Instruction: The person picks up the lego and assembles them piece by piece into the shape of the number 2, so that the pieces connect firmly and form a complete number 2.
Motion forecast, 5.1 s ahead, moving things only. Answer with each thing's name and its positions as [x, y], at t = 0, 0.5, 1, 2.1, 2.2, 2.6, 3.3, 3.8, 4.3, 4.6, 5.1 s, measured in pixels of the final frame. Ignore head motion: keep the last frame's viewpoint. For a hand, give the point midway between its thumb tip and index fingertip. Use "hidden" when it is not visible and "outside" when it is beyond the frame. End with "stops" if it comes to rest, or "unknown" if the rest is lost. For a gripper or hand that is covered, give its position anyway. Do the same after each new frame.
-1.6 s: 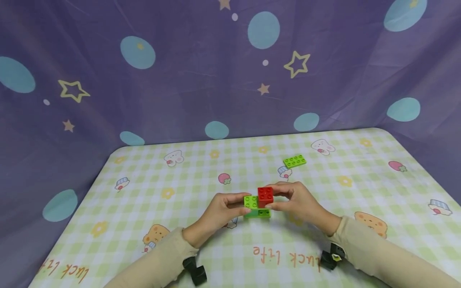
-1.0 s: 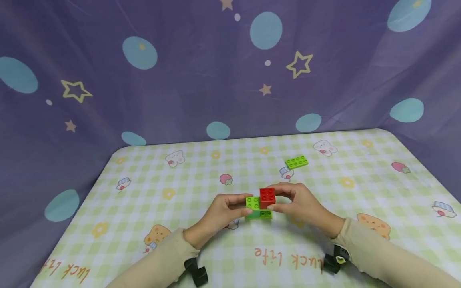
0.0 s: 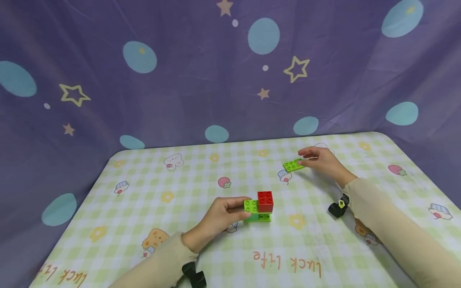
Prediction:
lime green flat lego plate: [294, 166] [293, 165] [294, 166] [291, 164] [288, 164] [278, 166] [263, 180] [257, 192] [258, 197] stops
right hand: [292, 158] [291, 160] [293, 163] [292, 162] [290, 162] [280, 166] [267, 180] [261, 192] [262, 196] stops

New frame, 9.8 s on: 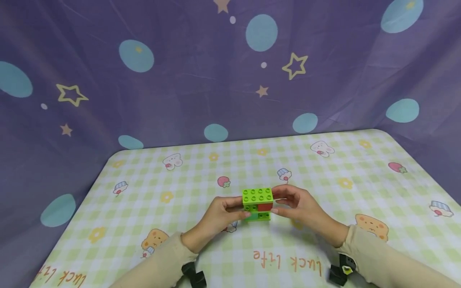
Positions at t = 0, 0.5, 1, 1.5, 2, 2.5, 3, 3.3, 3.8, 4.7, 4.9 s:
lime green flat lego plate: [257, 196] [257, 196] [258, 195] [258, 196] [258, 196] [258, 195] [258, 195] [257, 189] [256, 178] [254, 171] [254, 173]
red and green lego assembly: [258, 211] [258, 211] [258, 211] [258, 212] [258, 211] [258, 211] [258, 211] [258, 208] [257, 202] [255, 195] [255, 196]
right hand: [266, 201] [263, 202] [263, 202] [262, 202] [262, 202] [263, 203] [263, 202] [262, 199] [262, 191] [258, 186] [258, 187]

